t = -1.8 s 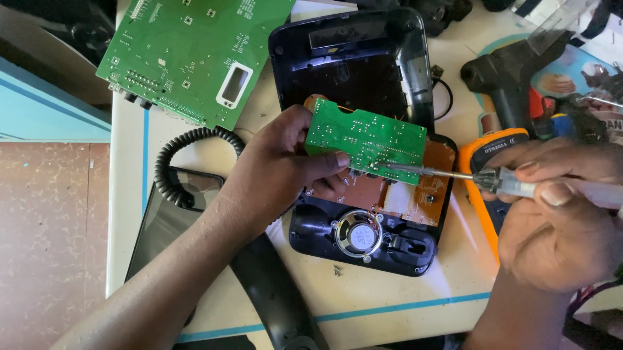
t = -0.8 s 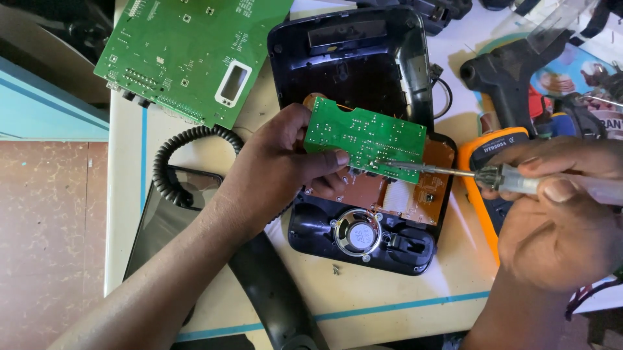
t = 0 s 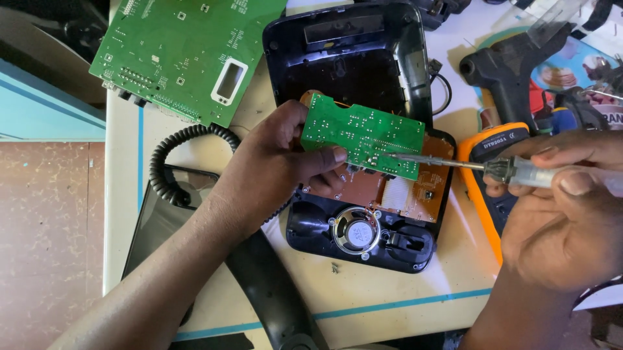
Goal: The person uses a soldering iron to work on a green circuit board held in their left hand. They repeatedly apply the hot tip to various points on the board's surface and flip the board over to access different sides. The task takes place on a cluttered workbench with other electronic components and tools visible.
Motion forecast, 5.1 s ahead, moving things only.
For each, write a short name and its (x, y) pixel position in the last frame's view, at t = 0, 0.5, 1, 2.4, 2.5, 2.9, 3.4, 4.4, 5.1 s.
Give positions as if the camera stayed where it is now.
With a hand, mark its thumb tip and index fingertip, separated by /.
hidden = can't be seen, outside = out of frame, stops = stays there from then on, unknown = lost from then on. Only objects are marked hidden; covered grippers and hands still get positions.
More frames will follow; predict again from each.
soldering iron with translucent handle: (518, 172) (513, 178) (508, 178) (509, 180) (509, 179) (513, 170) (512, 164) (504, 172) (520, 170)
right hand: (559, 177)/(540, 163) (556, 178)/(540, 172) (549, 178)/(530, 172) (554, 178)/(532, 168) (552, 178)/(532, 168) (553, 164)/(532, 157) (551, 153)/(539, 153) (545, 161)/(530, 158) (562, 160)/(545, 158)

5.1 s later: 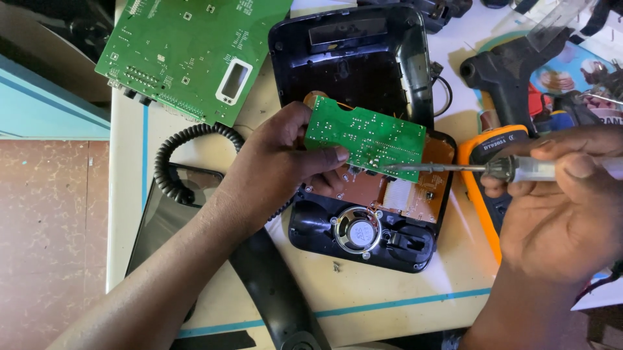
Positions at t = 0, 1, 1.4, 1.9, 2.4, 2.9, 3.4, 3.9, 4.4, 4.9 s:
soldering iron with translucent handle: (518, 169) (506, 160) (506, 161) (507, 160) (513, 165) (508, 160) (505, 159) (504, 160) stops
right hand: (559, 160)/(543, 158) (544, 149)/(540, 152) (546, 151)/(536, 152) (551, 151)/(535, 151) (560, 150)/(533, 154) (551, 151)/(534, 152) (546, 148)/(536, 150) stops

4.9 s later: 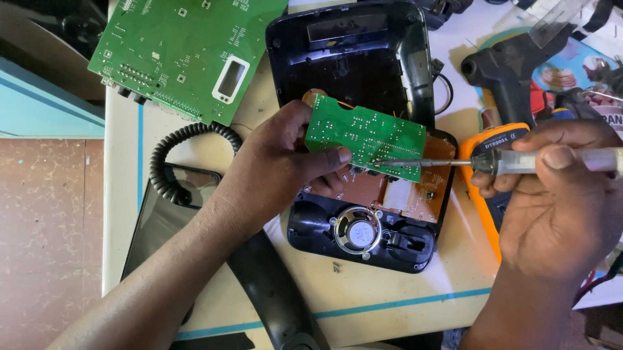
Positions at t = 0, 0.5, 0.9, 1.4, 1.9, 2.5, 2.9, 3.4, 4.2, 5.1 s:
soldering iron with translucent handle: (504, 162) (504, 162) (522, 159) (520, 159) (516, 157) (510, 159) (510, 159) (510, 160) (510, 159) (534, 151)
right hand: (548, 150)/(537, 151) (550, 151)/(538, 155) (569, 151)/(546, 151) (565, 152)/(548, 151) (559, 149)/(545, 148) (551, 145)/(529, 151) (552, 150)/(534, 152) (552, 149)/(534, 152) (552, 150)/(535, 152) (582, 143)/(565, 141)

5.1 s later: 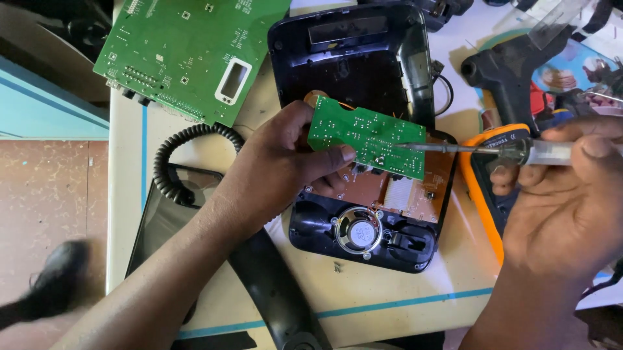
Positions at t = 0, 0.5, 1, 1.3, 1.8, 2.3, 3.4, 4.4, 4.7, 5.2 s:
small green circuit board: (367, 138) (371, 134) (368, 135) (366, 132) (369, 134) (367, 100) (348, 101) stops
soldering iron with translucent handle: (533, 152) (546, 113) (531, 116) (527, 116) (530, 123) (560, 123) (547, 153) (543, 155) (546, 156) (548, 157)
left hand: (349, 152)/(332, 145) (345, 155)/(331, 148) (297, 140)/(297, 149) (285, 126)/(297, 122) (293, 139)/(322, 110) (328, 115)/(313, 112) (308, 106)/(328, 68) (309, 115)/(330, 82) stops
right hand: (580, 144)/(564, 142) (587, 136)/(565, 105) (530, 130)/(521, 111) (534, 133)/(520, 115) (546, 139)/(525, 118) (612, 137)/(588, 124) (603, 165)/(598, 176) (607, 166)/(579, 158) (610, 168)/(585, 165) (610, 167)/(586, 161)

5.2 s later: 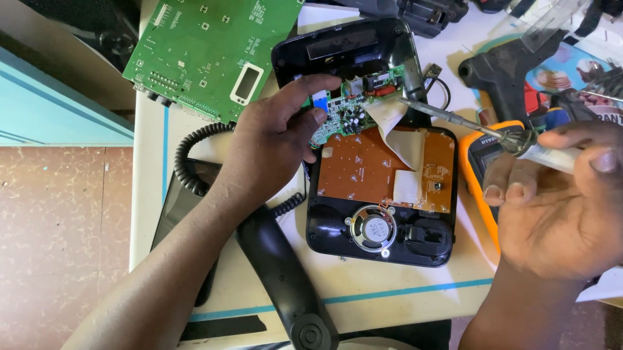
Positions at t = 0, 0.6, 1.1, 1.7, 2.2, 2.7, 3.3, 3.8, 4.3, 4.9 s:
right hand: (589, 158)/(568, 154) (589, 158)/(577, 161) (586, 156)/(569, 157) (587, 157)/(561, 153) (589, 155)/(557, 152) (587, 159)/(566, 159) (586, 159)/(561, 154) (584, 160)/(566, 157) (586, 163)/(567, 163) (590, 168)/(569, 169)

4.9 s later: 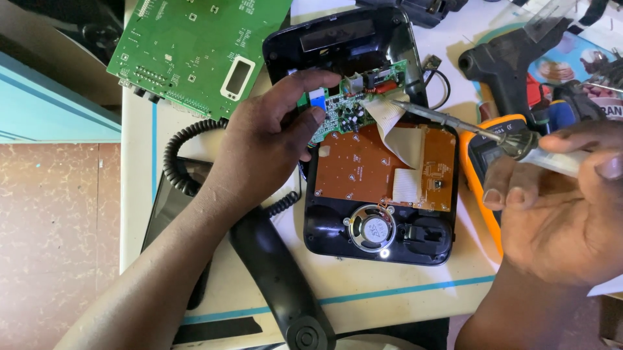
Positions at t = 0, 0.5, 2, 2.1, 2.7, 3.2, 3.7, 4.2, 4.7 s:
soldering iron with translucent handle: (535, 153) (526, 156) (526, 158) (526, 158) (510, 160) (503, 172) (518, 158) (509, 151) (488, 158)
left hand: (318, 114)/(337, 84) (317, 116)/(338, 86) (319, 118)/(339, 87) (319, 118)/(339, 87) (318, 119)/(337, 87) (315, 125)/(335, 86) (316, 124)/(337, 86) (320, 122)/(338, 86) (308, 130)/(339, 85)
right hand: (595, 162)/(573, 163) (586, 160)/(555, 156) (585, 163)/(552, 158) (586, 163)/(551, 156) (566, 165)/(526, 155) (557, 179)/(515, 167) (571, 168)/(543, 155) (558, 155)/(529, 145) (528, 163)/(493, 152)

